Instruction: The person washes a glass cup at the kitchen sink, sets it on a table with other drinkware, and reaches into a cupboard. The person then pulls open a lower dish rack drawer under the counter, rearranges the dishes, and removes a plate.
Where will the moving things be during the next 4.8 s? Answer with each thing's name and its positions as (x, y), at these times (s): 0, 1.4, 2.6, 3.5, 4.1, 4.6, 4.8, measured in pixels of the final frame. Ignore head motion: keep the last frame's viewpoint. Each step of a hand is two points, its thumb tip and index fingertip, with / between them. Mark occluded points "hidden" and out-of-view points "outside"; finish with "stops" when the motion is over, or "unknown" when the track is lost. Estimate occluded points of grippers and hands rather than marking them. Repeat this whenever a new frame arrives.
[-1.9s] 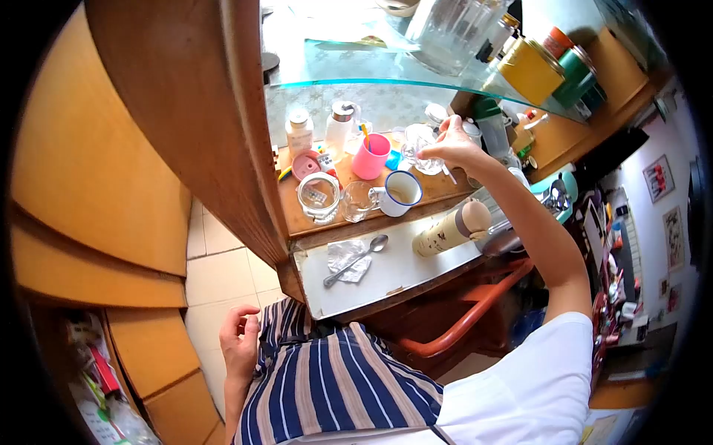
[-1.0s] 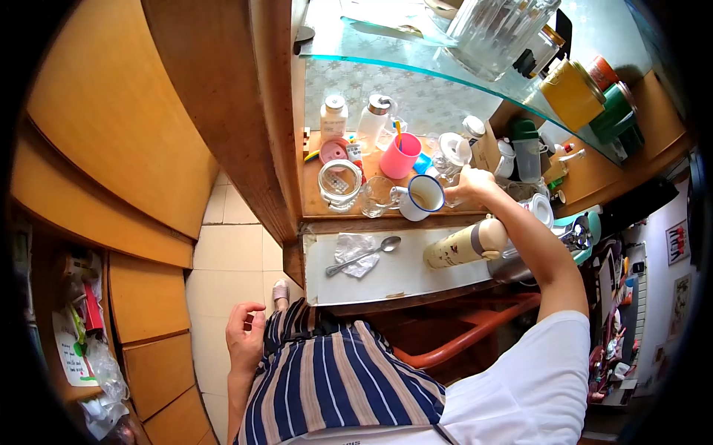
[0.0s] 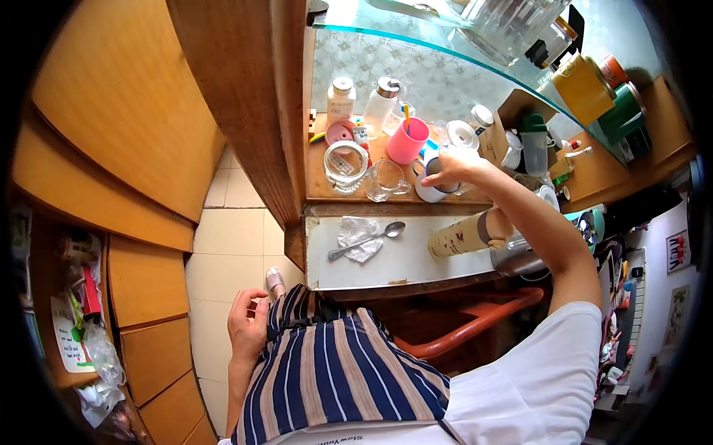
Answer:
left hand: (263, 302)/(263, 297) (272, 290)/(274, 285) (277, 298)/(277, 293) (285, 293)/(285, 289) (262, 278)/(262, 273) (170, 237)/(173, 234) (140, 228)/(143, 226)
right hand: (426, 188)/(450, 172) (465, 192)/(475, 176) (452, 172)/(450, 172) (464, 146)/(466, 147) (480, 127)/(483, 124) (246, 277)/(237, 257) (155, 214)/(156, 205)

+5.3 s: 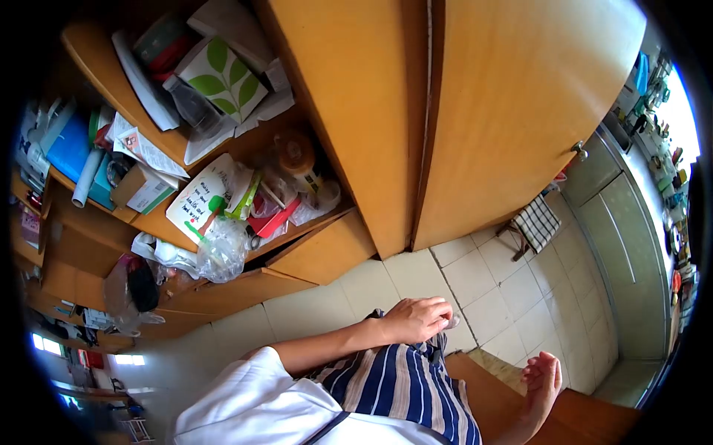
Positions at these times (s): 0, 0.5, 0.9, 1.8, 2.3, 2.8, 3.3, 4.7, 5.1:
green and white flat packet: (244, 195) (244, 195) (244, 195) (246, 200) (205, 202) (154, 108) (176, 131) hidden hidden
left hand: (447, 321)/(447, 317) (511, 263)/(512, 260) (384, 233)/(390, 222) (237, 212)/(235, 216) (184, 222)/(180, 223) (143, 111)/(138, 110) (151, 106)/(151, 105) (447, 215)/(459, 198) (532, 252)/(547, 245)
right hand: (555, 357)/(542, 356) (608, 282)/(611, 275) (563, 241)/(567, 229) (484, 216)/(491, 209) (451, 189)/(452, 181) (452, 194)/(450, 185) (445, 194)/(442, 186) (482, 260)/(483, 258) (523, 317)/(517, 315)

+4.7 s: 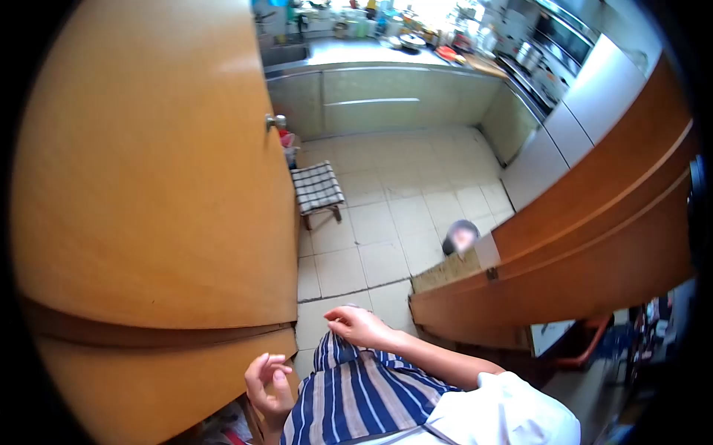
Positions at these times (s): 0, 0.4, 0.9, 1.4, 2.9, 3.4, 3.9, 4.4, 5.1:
left hand: (277, 371)/(263, 354) (344, 294)/(343, 274) (422, 224)/(423, 214) (400, 164)/(416, 153) (440, 70)/(443, 70) (475, 58)/(480, 57) (438, 62)/(436, 64) (381, 69)/(384, 71) (378, 87)/(385, 83)
right hand: (330, 324)/(328, 315) (403, 292)/(398, 292) (462, 240)/(467, 251) (460, 182)/(475, 174) (478, 93)/(477, 93) (497, 87)/(497, 88) (507, 75)/(507, 75) (480, 65)/(480, 66) (463, 54)/(463, 55)

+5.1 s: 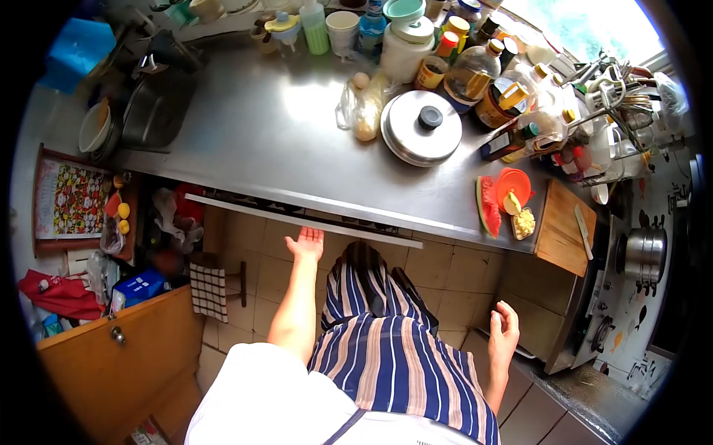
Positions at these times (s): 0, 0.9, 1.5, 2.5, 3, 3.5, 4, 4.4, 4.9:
pull-out dish rack drawer: (303, 218) (292, 270) (282, 276) stops
white plate with cartoon print: hidden (263, 206) (263, 206) (260, 209) (258, 210) (261, 207) (254, 204) (257, 199) (250, 200)
left hand: (282, 238)/(305, 225) (281, 295)/(287, 297) (239, 225)/(234, 223) (245, 221)/(245, 226) (247, 220)/(244, 217) stops
right hand: (495, 315)/(498, 305) (461, 298)/(460, 288) (375, 301)/(376, 290) (347, 308)/(350, 296) (328, 305)/(331, 295) (309, 294)/(312, 287) (242, 222)/(253, 214) (240, 211)/(254, 209) (240, 215)/(250, 220)

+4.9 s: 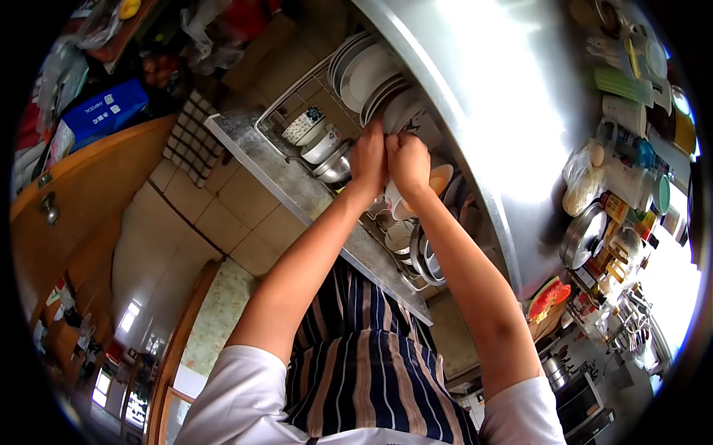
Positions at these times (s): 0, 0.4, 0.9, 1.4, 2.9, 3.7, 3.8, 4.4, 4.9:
left hand: (385, 136)/(381, 119) (377, 126)/(375, 129) (376, 132)/(370, 129) (358, 116)/(353, 107) (364, 104)/(367, 85) (356, 80)/(350, 70) (354, 83)/(348, 73) (360, 116)/(355, 114) (363, 129)/(366, 132)
right hand: (394, 134)/(393, 145) (396, 145)/(398, 155) (388, 147)/(389, 156) (379, 127)/(382, 139) (380, 133)/(378, 128) (392, 184)/(392, 177) (393, 188)/(393, 181) (389, 173)/(386, 168) (388, 153)/(396, 146)

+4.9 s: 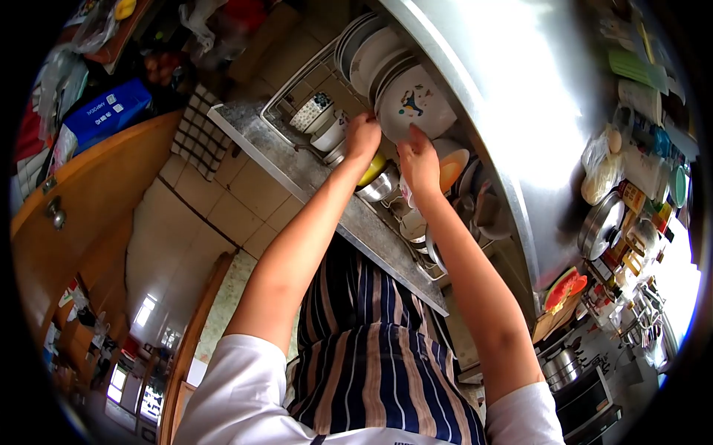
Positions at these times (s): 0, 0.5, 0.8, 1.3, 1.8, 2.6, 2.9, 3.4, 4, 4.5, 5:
left hand: (374, 114)/(377, 117) (390, 137)/(392, 136) (384, 135)/(385, 129) (378, 130)/(378, 121) (385, 115)/(372, 109) (383, 118)/(374, 113) (376, 111)/(371, 109) (373, 104)/(377, 107) (377, 107)/(377, 106) (345, 62)/(336, 70) (344, 50)/(331, 53)
right hand: (401, 138)/(409, 131) (369, 114)/(404, 105) (378, 112)/(405, 109) (390, 109)/(396, 118) (413, 124)/(415, 142) (389, 96)/(399, 101) (384, 96)/(394, 101) (393, 99)/(403, 105) (393, 104)/(400, 107) (386, 98)/(395, 103) (403, 140)/(401, 140)

